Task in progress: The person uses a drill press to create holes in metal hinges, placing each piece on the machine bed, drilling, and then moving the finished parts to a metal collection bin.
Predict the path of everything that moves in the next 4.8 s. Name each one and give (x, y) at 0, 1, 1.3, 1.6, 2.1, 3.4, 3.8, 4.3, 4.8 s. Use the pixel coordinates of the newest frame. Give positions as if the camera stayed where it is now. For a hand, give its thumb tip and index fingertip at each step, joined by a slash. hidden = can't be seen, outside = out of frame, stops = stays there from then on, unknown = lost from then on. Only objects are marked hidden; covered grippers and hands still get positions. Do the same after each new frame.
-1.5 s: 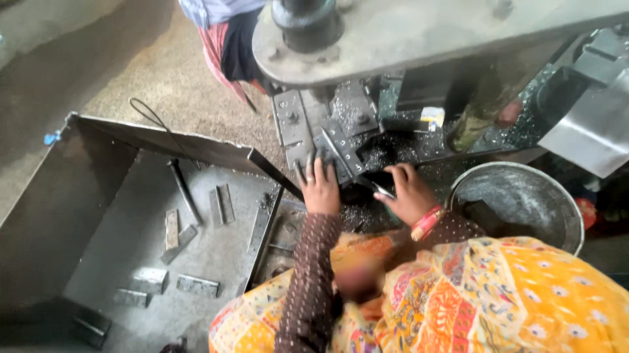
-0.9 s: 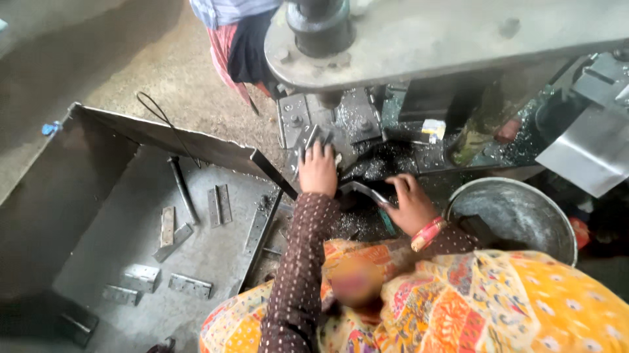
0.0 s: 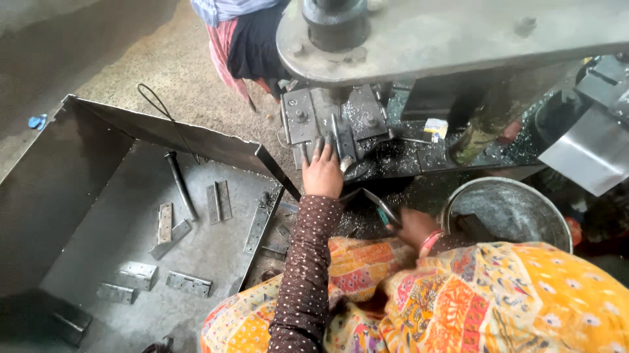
steel butt hinge: (336, 135) (328, 114) (328, 112) (329, 113) (330, 111) (331, 99) stops
steel butt hinge: (188, 283) (188, 283) (188, 283) (188, 283) (188, 283) (184, 262) (219, 198) (337, 147) (340, 134)
bent metal pipe lever: (378, 204) (377, 195) (376, 198) (378, 203) (378, 197) (372, 188) (376, 185) (380, 188) (381, 189)
left hand: (335, 163)/(333, 146) (336, 142)/(334, 136) (335, 143)/(333, 134) (335, 142)/(333, 137) (331, 139)/(331, 135) (190, 264)/(188, 264) (234, 210)/(220, 200) (331, 167)/(321, 137) (350, 159)/(338, 145)
right hand: (389, 224)/(400, 214) (387, 220)/(399, 206) (387, 224)/(397, 208) (387, 226)/(399, 216) (388, 224)/(401, 213) (390, 195)/(399, 178) (387, 196)/(395, 175) (389, 199)/(396, 178) (387, 203)/(394, 181)

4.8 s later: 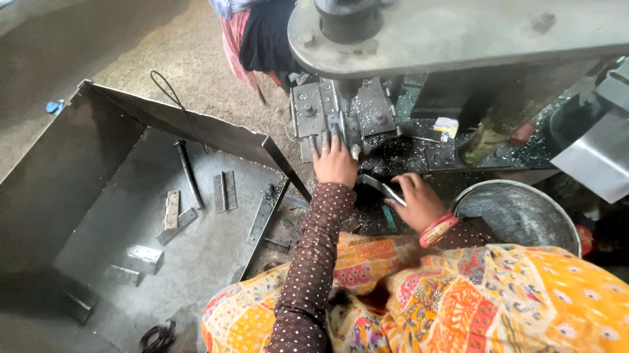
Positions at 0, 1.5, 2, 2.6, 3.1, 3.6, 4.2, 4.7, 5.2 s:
steel butt hinge: (342, 130) (334, 110) (338, 113) (335, 110) (333, 109) (334, 110) (347, 137) (333, 147) (329, 130)
bent metal pipe lever: (381, 187) (382, 196) (385, 204) (382, 207) (380, 206) (379, 207) (376, 191) stops
left hand: (352, 157)/(341, 142) (345, 137)/(340, 125) (345, 141)/(342, 133) (334, 131)/(333, 123) (331, 130)/(329, 120) (330, 131)/(330, 125) (332, 168)/(334, 145) (320, 151)/(309, 148) (308, 155)/(299, 134)
right hand: (387, 202)/(395, 179) (392, 216)/(402, 202) (394, 229)/(405, 220) (390, 225)/(403, 216) (387, 226)/(400, 218) (385, 228)/(397, 223) (378, 199)/(394, 174) (379, 202)/(393, 176) (380, 204)/(393, 180)

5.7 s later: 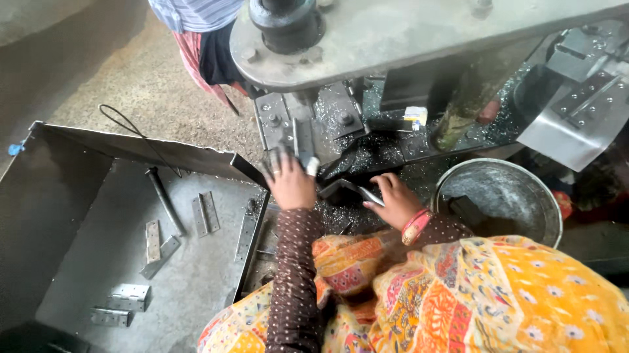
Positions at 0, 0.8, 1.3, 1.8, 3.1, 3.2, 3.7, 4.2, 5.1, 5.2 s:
steel butt hinge: (297, 140) (303, 128) (310, 136) (309, 140) (306, 123) (303, 116) (301, 114) (306, 105) stops
bent metal pipe lever: (362, 191) (351, 187) (354, 193) (356, 197) (359, 205) (356, 193) (364, 193) (365, 166) stops
left hand: (314, 166)/(291, 148) (326, 146)/(311, 144) (328, 160)/(315, 149) (326, 164)/(319, 163) (321, 149)/(317, 143) (319, 146)/(316, 142) (304, 148)/(303, 139) (259, 228)/(251, 213) (261, 240)/(252, 221) (261, 239)/(252, 221)
right hand: (365, 205)/(374, 181) (368, 207)/(380, 185) (374, 207)/(383, 191) (371, 214)/(381, 199) (379, 223)/(388, 212) (377, 217)/(387, 202) (368, 211)/(381, 205) (393, 125)/(391, 122) (397, 131)/(396, 124) (397, 132)/(395, 128)

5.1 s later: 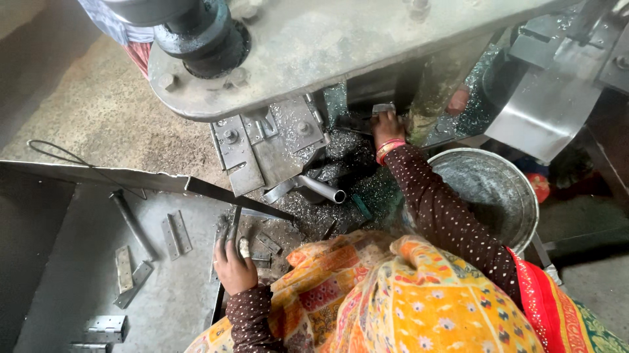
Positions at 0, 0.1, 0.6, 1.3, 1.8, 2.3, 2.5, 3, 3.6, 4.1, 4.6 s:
dark steel butt hinge: (357, 125) (355, 126) (351, 127) (328, 221) (316, 229) (285, 229) (255, 224) (261, 175) (253, 159) (252, 143) (249, 136)
bent metal pipe lever: (320, 188) (320, 188) (320, 188) (320, 188) (320, 188) (320, 188) (320, 188) (311, 186) (339, 204) stops
left hand: (242, 255)/(231, 238) (242, 254)/(231, 238) (247, 254)/(237, 235) (335, 229)/(327, 200) (324, 220)/(322, 203) (289, 217)/(283, 205) (258, 204)/(252, 192) (302, 183)/(287, 166) (297, 170)/(287, 156) (294, 153)/(285, 141) (292, 148)/(287, 138)
right hand: (376, 127)/(375, 120) (376, 129)/(375, 124) (369, 130)/(370, 124) (366, 208)/(358, 208) (363, 208)/(355, 209) (370, 203)/(355, 199) (375, 179)/(373, 165) (320, 189)/(324, 165) (363, 214)/(369, 206) stops

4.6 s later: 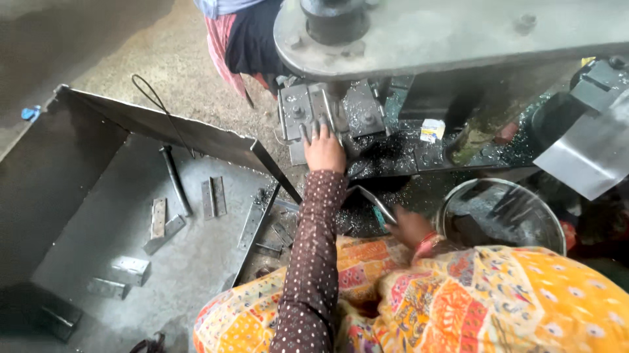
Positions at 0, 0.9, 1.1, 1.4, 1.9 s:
dark steel butt hinge: (327, 110) (329, 126) (343, 149) (333, 153) (314, 140)
bent metal pipe lever: (375, 202) (373, 187) (382, 184) (376, 185) (376, 185)
left hand: (335, 139)/(331, 129) (332, 148)/(329, 136) (334, 172)/(335, 153) (332, 156)/(332, 152) (316, 161)/(303, 140)
right hand: (386, 223)/(395, 209) (378, 198)/(389, 175) (378, 191)/(389, 167) (381, 192)/(388, 168) (376, 195)/(384, 173)

